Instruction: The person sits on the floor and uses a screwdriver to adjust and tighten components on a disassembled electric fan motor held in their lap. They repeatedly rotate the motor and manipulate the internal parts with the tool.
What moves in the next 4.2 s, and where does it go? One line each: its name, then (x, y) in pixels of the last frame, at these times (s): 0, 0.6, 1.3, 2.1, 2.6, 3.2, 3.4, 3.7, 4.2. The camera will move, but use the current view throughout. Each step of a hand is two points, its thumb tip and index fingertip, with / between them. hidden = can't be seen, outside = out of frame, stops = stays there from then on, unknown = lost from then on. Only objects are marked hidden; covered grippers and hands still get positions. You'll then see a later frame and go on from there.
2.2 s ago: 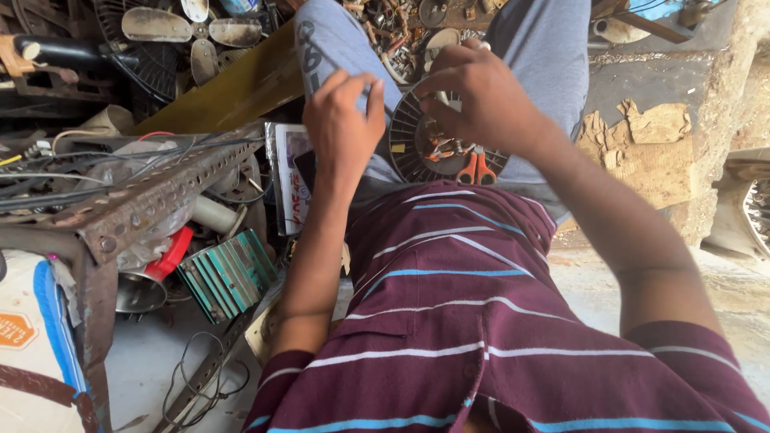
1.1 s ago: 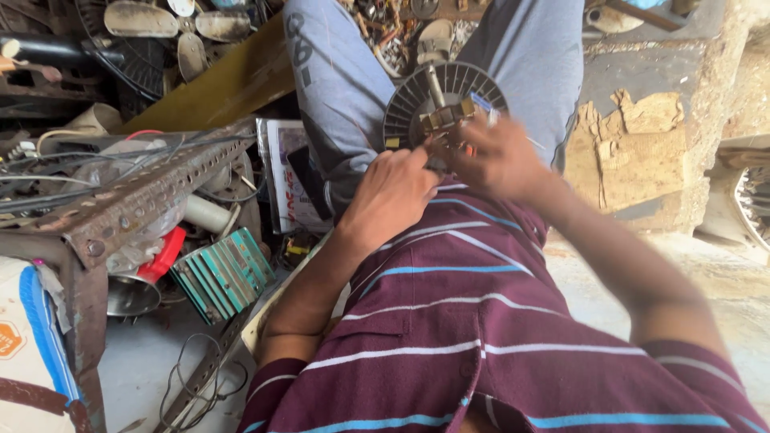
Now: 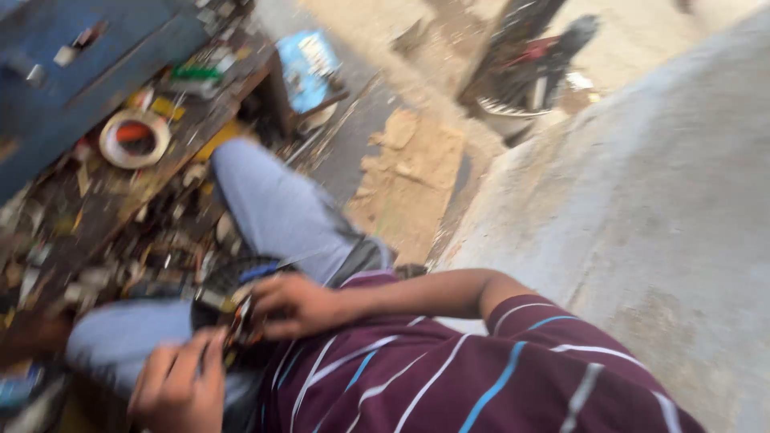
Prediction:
fan motor stator with copper windings: (231, 309) (240, 287) (224, 308) (233, 308) (243, 303) (235, 282) (234, 287) (235, 287) (228, 281)
left hand: (222, 329)/(208, 326) (215, 259)/(200, 263) (208, 264)/(199, 268) (223, 294)/(226, 293) (224, 289)/(219, 282) (188, 285)/(178, 274) (194, 276)/(185, 271) (182, 292)/(175, 309) (270, 331)/(262, 329)
right hand: (266, 334)/(263, 325) (259, 282)/(258, 282) (233, 310)/(214, 312) (233, 320)/(206, 308) (229, 296)/(206, 282) (238, 244)/(231, 265) (231, 246)/(228, 267) (227, 251)/(230, 272) (262, 296)/(238, 298)

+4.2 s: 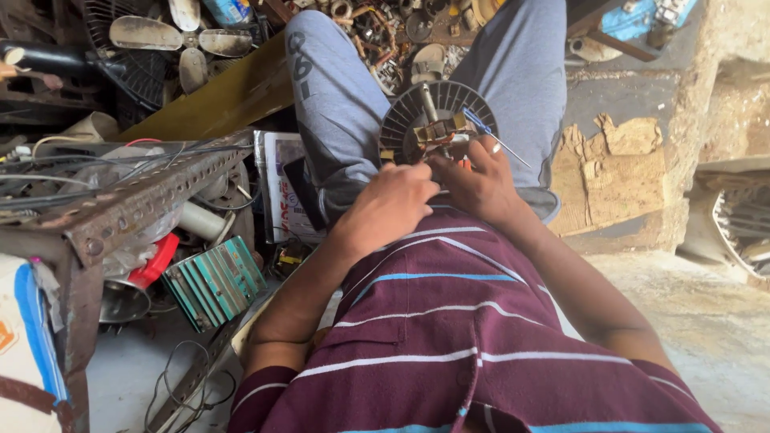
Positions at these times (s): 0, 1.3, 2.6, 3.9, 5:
fan motor stator with copper windings: (443, 137) (458, 140) (447, 148) stops
left hand: (432, 205)/(427, 197) (438, 153)/(442, 149) (438, 94)/(426, 89) (438, 158)/(429, 158) (424, 94)/(410, 95)
right hand: (447, 174)/(437, 158) (450, 175)/(451, 166) (476, 124)/(470, 128) (466, 98)/(448, 126) (474, 106)/(457, 123)

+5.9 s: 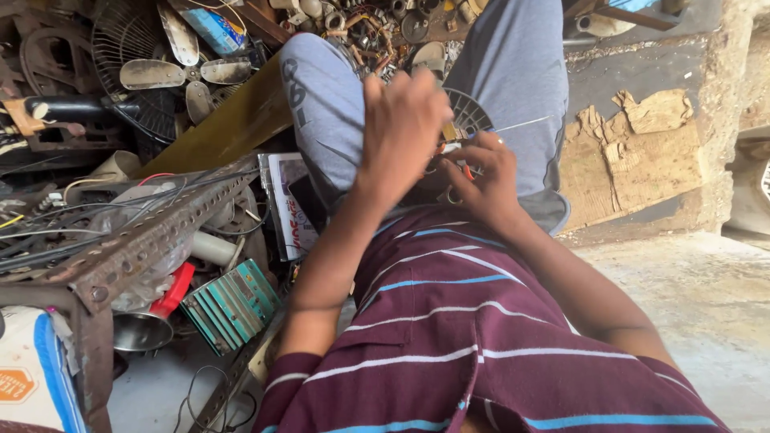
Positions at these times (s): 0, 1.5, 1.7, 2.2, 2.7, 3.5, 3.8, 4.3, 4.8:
fan motor stator with copper windings: (445, 147) (433, 153) (424, 146) (456, 149) (436, 143) (450, 129) (432, 133) (429, 120) (429, 124)
left hand: (440, 108)/(436, 112) (414, 149)/(402, 151) (431, 207)/(421, 201) (453, 147)/(447, 148) (436, 195)/(423, 192) (444, 132)/(442, 130) (456, 97)/(439, 84) (439, 96)/(436, 84) (438, 89)/(426, 82)
right hand: (446, 169)/(451, 162) (441, 105)/(436, 127) (444, 143)/(437, 139) (448, 177)/(460, 163) (436, 180)/(440, 144) (441, 174)/(440, 153) (443, 170)/(443, 144) (448, 165)/(441, 153) (447, 157)/(443, 149)

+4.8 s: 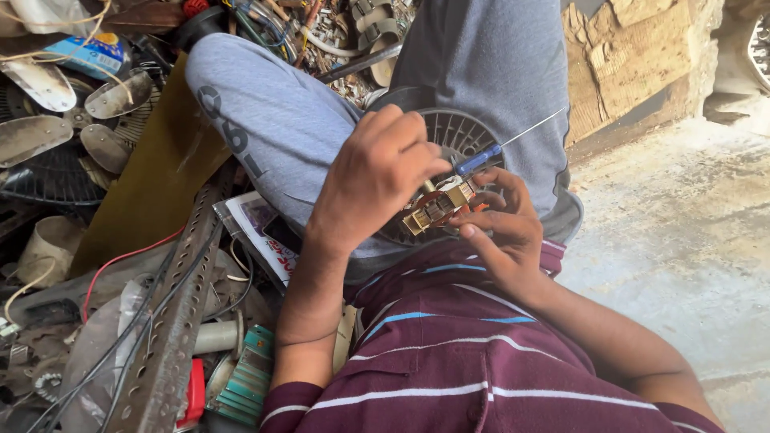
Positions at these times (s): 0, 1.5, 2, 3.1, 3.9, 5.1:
fan motor stator with copper windings: (438, 206) (422, 207) (434, 200) (380, 167) (377, 159) (372, 150)
blue-handled screwdriver: (502, 146) (488, 158) (448, 145) (438, 144) (432, 149) (439, 131)
left hand: (443, 169)/(426, 166) (426, 223)/(415, 221) (419, 216)/(408, 195) (348, 192)/(345, 186) (348, 185)/(342, 192) (344, 182)/(335, 178)
right hand: (464, 230)/(457, 222) (498, 158)/(483, 147) (483, 186)/(477, 165) (456, 171)/(448, 160) (454, 176)/(444, 167) (457, 177)/(452, 149)

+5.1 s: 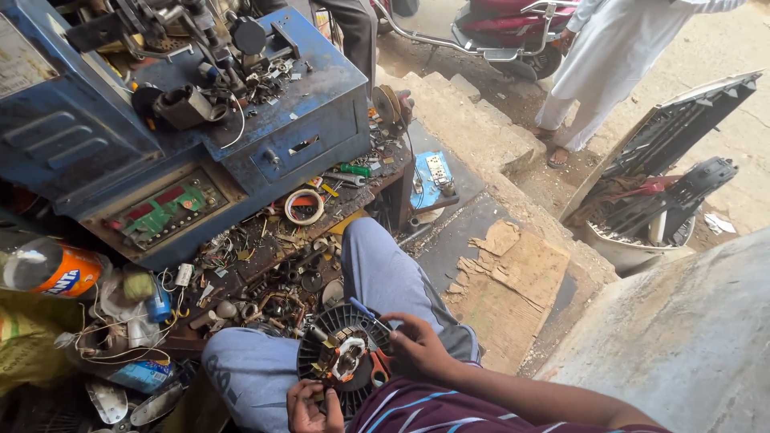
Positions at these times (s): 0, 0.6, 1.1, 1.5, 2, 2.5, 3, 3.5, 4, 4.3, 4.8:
blue-handled screwdriver: (375, 319) (370, 335) (376, 332) (372, 337) (380, 326) (379, 333) (399, 317) (419, 300) (420, 300) (420, 299) (401, 321)
left hand: (330, 390)/(322, 389) (331, 390)/(319, 385) (332, 396)/(309, 381) (335, 396)/(313, 379) (338, 397)/(317, 380) (341, 396)/(319, 378) (341, 387)/(305, 375) (363, 350)/(314, 315) (359, 369)/(303, 358) (354, 365)/(299, 351) (350, 363)/(318, 352)
right hand: (391, 337)/(381, 322) (386, 348)/(380, 349) (386, 350)/(380, 353) (386, 353)/(382, 355) (388, 353)/(383, 357) (392, 352)/(387, 355) (399, 330)/(396, 332) (395, 326)/(391, 323) (395, 323)/(391, 318) (397, 322)/(394, 317) (375, 343)/(372, 339)

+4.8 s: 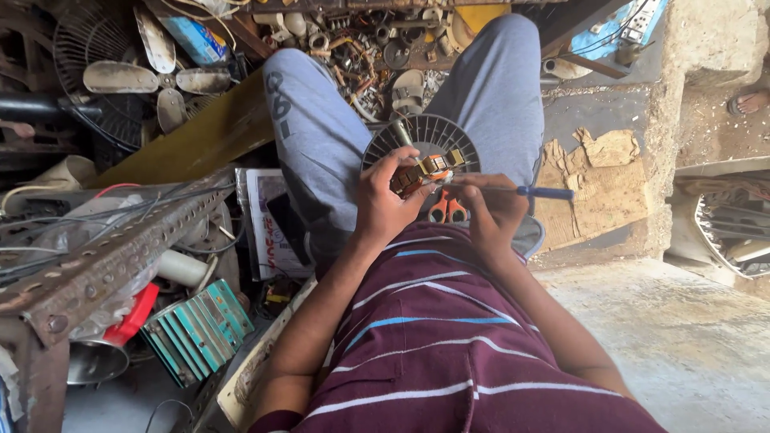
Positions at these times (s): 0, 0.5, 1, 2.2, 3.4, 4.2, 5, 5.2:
blue-handled screwdriver: (517, 190) (496, 194) (495, 193) (476, 227) (462, 227) (444, 210) (469, 236) (452, 228)
left hand: (434, 184)/(415, 150) (420, 181)/(403, 155) (419, 177)/(401, 156) (428, 169)/(407, 134) (429, 170)/(414, 150) (426, 174)/(413, 152) (416, 178)/(405, 159) (416, 180)/(403, 161)
right hand: (470, 187)/(470, 181) (448, 183)/(447, 178) (446, 180)/(446, 176) (437, 183)/(443, 184) (439, 181)/(439, 178) (445, 265)/(434, 225) (472, 250)/(443, 227) (445, 253)/(436, 227)

